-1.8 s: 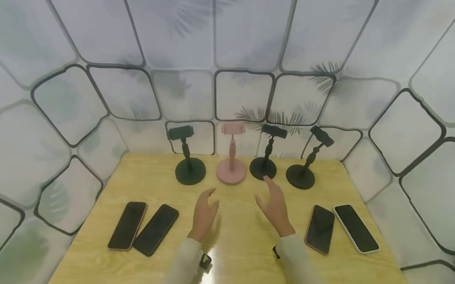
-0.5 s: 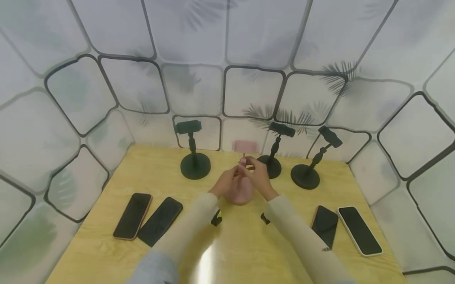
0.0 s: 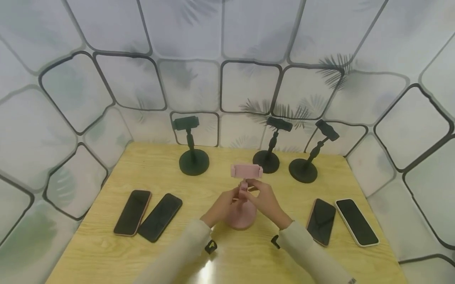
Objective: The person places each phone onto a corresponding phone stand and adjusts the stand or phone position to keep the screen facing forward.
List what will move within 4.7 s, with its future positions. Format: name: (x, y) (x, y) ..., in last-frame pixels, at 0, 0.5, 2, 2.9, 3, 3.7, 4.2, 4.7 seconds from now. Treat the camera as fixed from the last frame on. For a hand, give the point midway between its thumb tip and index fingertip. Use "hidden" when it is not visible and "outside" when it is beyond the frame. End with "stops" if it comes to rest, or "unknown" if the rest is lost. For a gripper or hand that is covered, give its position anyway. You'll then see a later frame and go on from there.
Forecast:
phone in pink case: (321, 222) (321, 222) (321, 222) (321, 222) (321, 222) (321, 222) (321, 221) (311, 217)
left hand: (246, 192) (251, 194) (248, 184) stops
right hand: (241, 187) (242, 171) (237, 163) (237, 166) (238, 166) (309, 189) (317, 205) (312, 204)

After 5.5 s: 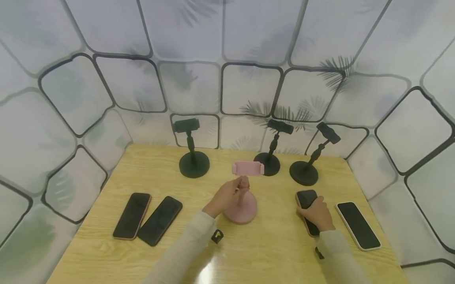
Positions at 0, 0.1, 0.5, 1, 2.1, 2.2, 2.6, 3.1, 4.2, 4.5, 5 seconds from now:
pink phone stand: (243, 193) (243, 193) (243, 193) (243, 193) (246, 199) (246, 199) (245, 203) (245, 210) stops
phone in pink case: (309, 211) (308, 212) (304, 208) (282, 189) (252, 176) (253, 176) (256, 179) (257, 178) (260, 179) stops
left hand: (248, 185) (248, 185) (248, 187) (248, 185) (253, 185) (252, 185) (252, 187) (251, 187) (243, 175) (242, 176) (239, 177)
right hand: (308, 204) (307, 204) (301, 200) (290, 171) (252, 165) (252, 165) (252, 165) (250, 162) stops

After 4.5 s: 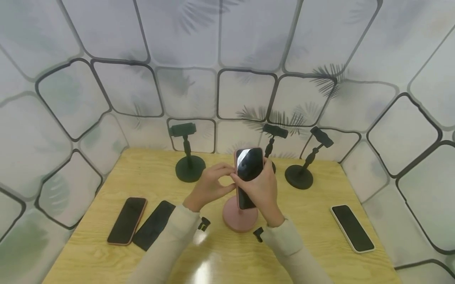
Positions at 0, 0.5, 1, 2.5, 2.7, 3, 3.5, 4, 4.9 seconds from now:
pink phone stand: (240, 213) (241, 212) (242, 212) (243, 210) (242, 210) (242, 210) (242, 209) (243, 210) (230, 177)
phone in pink case: (250, 177) (249, 176) (249, 176) (249, 177) (249, 177) (249, 177) (249, 178) (248, 178) (230, 147)
left hand: (237, 179) (234, 180) (232, 181) (231, 179) (231, 179) (232, 178) (239, 191) (244, 196) (231, 169)
right hand: (246, 166) (246, 165) (245, 166) (245, 168) (245, 168) (246, 169) (252, 169) (284, 189) (340, 210)

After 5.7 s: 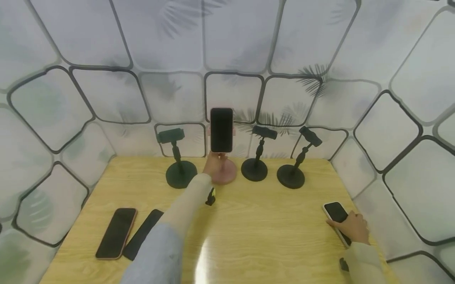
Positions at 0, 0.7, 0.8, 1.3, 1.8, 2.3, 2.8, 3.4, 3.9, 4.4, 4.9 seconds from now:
dark green phone stand: (177, 158) (177, 158) (177, 159) (191, 180) (218, 201) (231, 205) stops
phone in white case: (342, 222) (341, 222) (342, 222) (340, 223) (321, 223) (291, 223) (284, 223) (283, 230) stops
left hand: (225, 152) (177, 146) (180, 148) (195, 170) (223, 190) (236, 195) (239, 194) (238, 191) (240, 192) (242, 194) (241, 195)
right hand: (337, 218) (337, 212) (337, 212) (336, 217) (319, 216) (290, 217) (281, 216) (229, 186) (228, 184) stops

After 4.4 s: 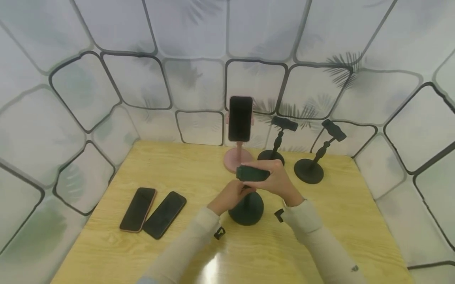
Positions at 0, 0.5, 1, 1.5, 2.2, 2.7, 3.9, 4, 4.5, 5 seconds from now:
dark green phone stand: (247, 196) (247, 197) (248, 197) (248, 197) (249, 195) (248, 195) (249, 196) (249, 196) (244, 201) (243, 213)
phone in white case: (296, 223) (296, 223) (296, 223) (296, 223) (296, 223) (297, 216) (274, 183) (262, 181) (249, 176) (249, 174)
right hand: (244, 173) (245, 172) (247, 172) (246, 171) (288, 181) (293, 204) (278, 173) (269, 170) (255, 164) (254, 164)

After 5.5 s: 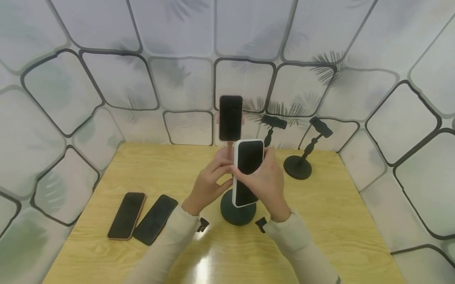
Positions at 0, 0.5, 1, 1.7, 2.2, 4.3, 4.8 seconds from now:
left hand: (235, 173) (234, 178) (229, 178) (226, 175) (225, 174) unknown
right hand: (246, 159) (245, 159) (244, 157) (243, 155) (241, 155) (273, 209) (259, 215)

